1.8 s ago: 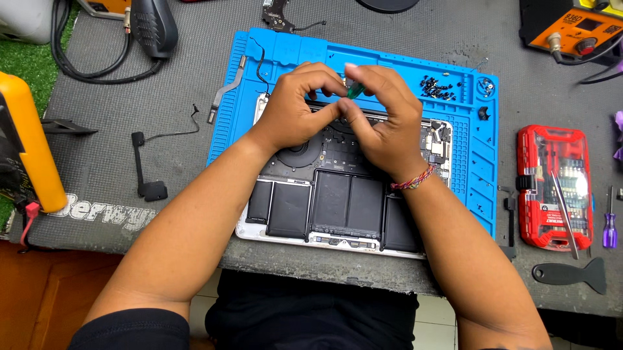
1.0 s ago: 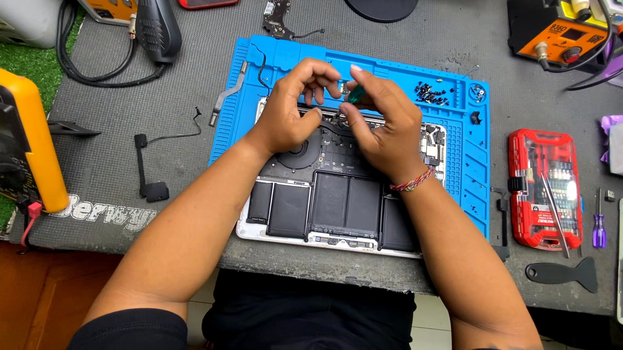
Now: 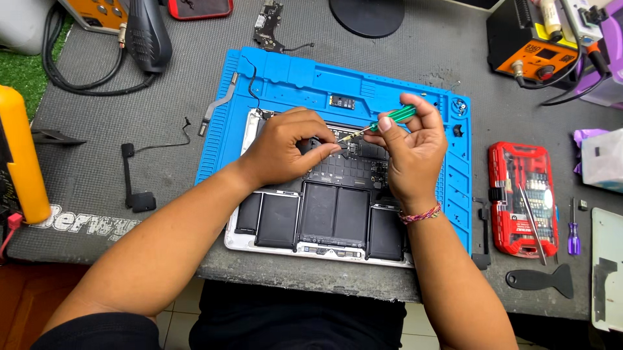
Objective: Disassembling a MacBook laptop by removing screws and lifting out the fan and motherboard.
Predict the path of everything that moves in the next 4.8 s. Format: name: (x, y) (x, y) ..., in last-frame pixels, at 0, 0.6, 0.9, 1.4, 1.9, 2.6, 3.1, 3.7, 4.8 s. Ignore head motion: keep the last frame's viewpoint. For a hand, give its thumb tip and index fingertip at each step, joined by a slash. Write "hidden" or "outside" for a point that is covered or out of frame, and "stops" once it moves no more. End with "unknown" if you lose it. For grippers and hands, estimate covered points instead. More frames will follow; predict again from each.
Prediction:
green-handled screwdriver: (383, 122) (376, 127) (381, 126) (472, 104) (438, 113) (335, 147) (329, 150) (307, 162) (325, 144)
left hand: (338, 145)/(337, 143) (338, 145)/(337, 146) (339, 148)/(333, 140) (313, 128)/(311, 120) (298, 121)/(303, 117) (300, 123)/(303, 120) (299, 123)/(301, 122) (295, 148)/(319, 142) (319, 153)/(323, 157)
right hand: (386, 119)/(405, 98) (373, 125)/(396, 102) (381, 122)/(403, 98) (475, 96)/(500, 80) (439, 109)/(469, 90) (326, 158)/(341, 125) (322, 158)/(332, 128) (311, 164)/(305, 156) (317, 147)/(318, 122)

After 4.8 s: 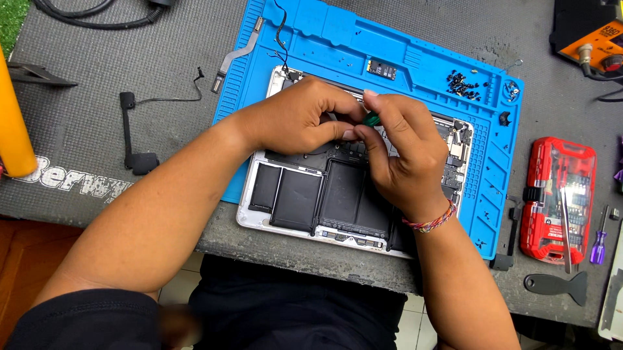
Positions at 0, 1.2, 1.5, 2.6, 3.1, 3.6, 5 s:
left hand: (360, 130)/(363, 135) (366, 138)/(355, 132) (367, 137)/(353, 128) (376, 144)/(363, 145) (380, 148)/(340, 130) (367, 139)/(373, 128) (364, 145)/(360, 123)
right hand: (359, 123)/(368, 93) (355, 127)/(373, 111) (354, 127)/(364, 109) (380, 126)/(370, 108) (361, 137)/(363, 120) (380, 123)/(382, 103) (369, 125)/(380, 99)

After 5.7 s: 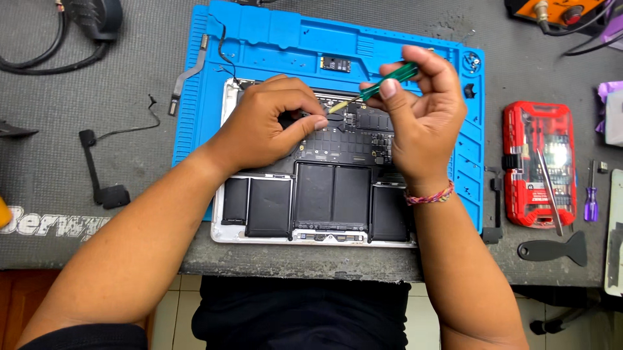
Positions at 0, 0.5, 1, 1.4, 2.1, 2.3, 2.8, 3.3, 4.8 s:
green-handled screwdriver: (376, 89) (366, 98) (520, 68) (431, 115) (413, 122) (406, 133) (397, 152) (408, 136) (404, 138)
left hand: (328, 124)/(324, 123) (329, 122)/(323, 122) (324, 144)/(325, 116) (325, 149)/(326, 114) (323, 150)/(326, 115) (321, 149)/(326, 115) (378, 160)/(391, 137) (410, 144)/(393, 139) (415, 155)/(395, 148)
right hand: (387, 81)/(406, 53) (372, 92)/(388, 64) (574, 57)/(593, 33) (424, 120)/(470, 74) (395, 136)/(429, 90) (395, 140)/(417, 102) (387, 168)/(396, 137) (412, 140)/(401, 119) (417, 135)/(409, 117)

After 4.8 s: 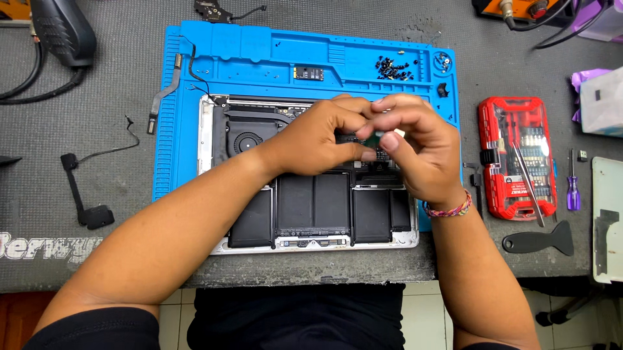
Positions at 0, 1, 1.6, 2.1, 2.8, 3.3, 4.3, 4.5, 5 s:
green-handled screwdriver: (372, 140) (376, 132) (387, 126) (421, 102) (404, 106) (532, 78) (510, 79) stops
left hand: (384, 156)/(365, 150) (370, 154)/(369, 134) (336, 113)/(347, 120) (350, 137)/(356, 129) (362, 128)/(359, 130) (337, 97)/(344, 80) (309, 57)/(311, 48) (306, 56)/(311, 47) (332, 96)/(338, 86)
right hand: (382, 137)/(375, 120) (369, 140)/(379, 102) (391, 123)/(396, 91) (439, 92)/(444, 68) (418, 91)/(428, 75) (571, 79)/(563, 75) (514, 79)/(538, 66) (508, 79)/(535, 64) (515, 77)/(538, 56)

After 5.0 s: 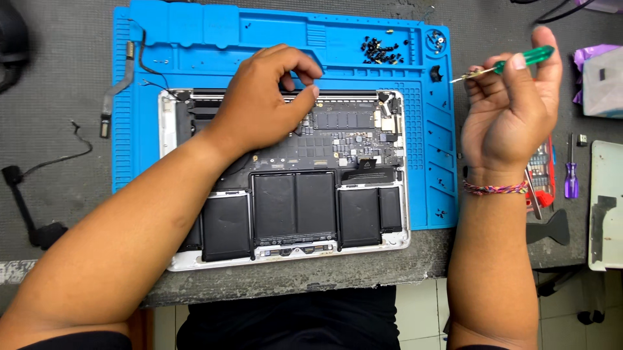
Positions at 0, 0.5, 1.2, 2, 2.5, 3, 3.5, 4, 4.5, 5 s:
green-handled screwdriver: (506, 65) (481, 90) (467, 92) (455, 96) (457, 95) (474, 78) (460, 75) (448, 77) (438, 75) (447, 73)
left hand: (310, 89)/(316, 77) (351, 151)/(354, 133) (363, 199)/(361, 179) (351, 204)/(366, 191) (357, 222)/(370, 200) (358, 229)/(370, 203) (368, 247)/(371, 203) (360, 228)/(372, 203) (363, 253)/(373, 204) (360, 256)/(372, 204)
right hand: (515, 61)/(540, 35) (475, 90)/(503, 63) (454, 95)/(481, 67) (443, 99)/(471, 71) (444, 97)/(473, 67) (462, 81)/(491, 53) (457, 71)/(490, 42) (442, 75)/(485, 41) (427, 78)/(464, 40) (440, 74)/(469, 40)

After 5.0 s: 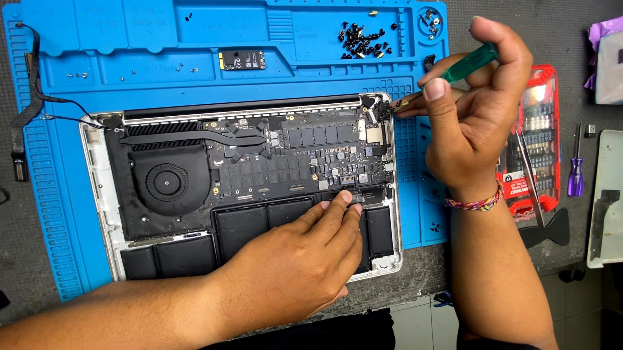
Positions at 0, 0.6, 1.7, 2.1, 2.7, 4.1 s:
green-handled screwdriver: (448, 77) (466, 77) (476, 86) (479, 82) (487, 71) (485, 82)
left hand: (348, 288)/(360, 230) (347, 290)/(359, 232) (350, 286)/(359, 236) (351, 261)/(344, 212) (202, 208)/(214, 148) (206, 209)/(210, 181)
right hand: (439, 77)/(478, 32) (456, 75)/(501, 24) (470, 81)/(495, 28) (475, 77)/(498, 24) (487, 64)/(507, 15) (483, 70)/(515, 19)

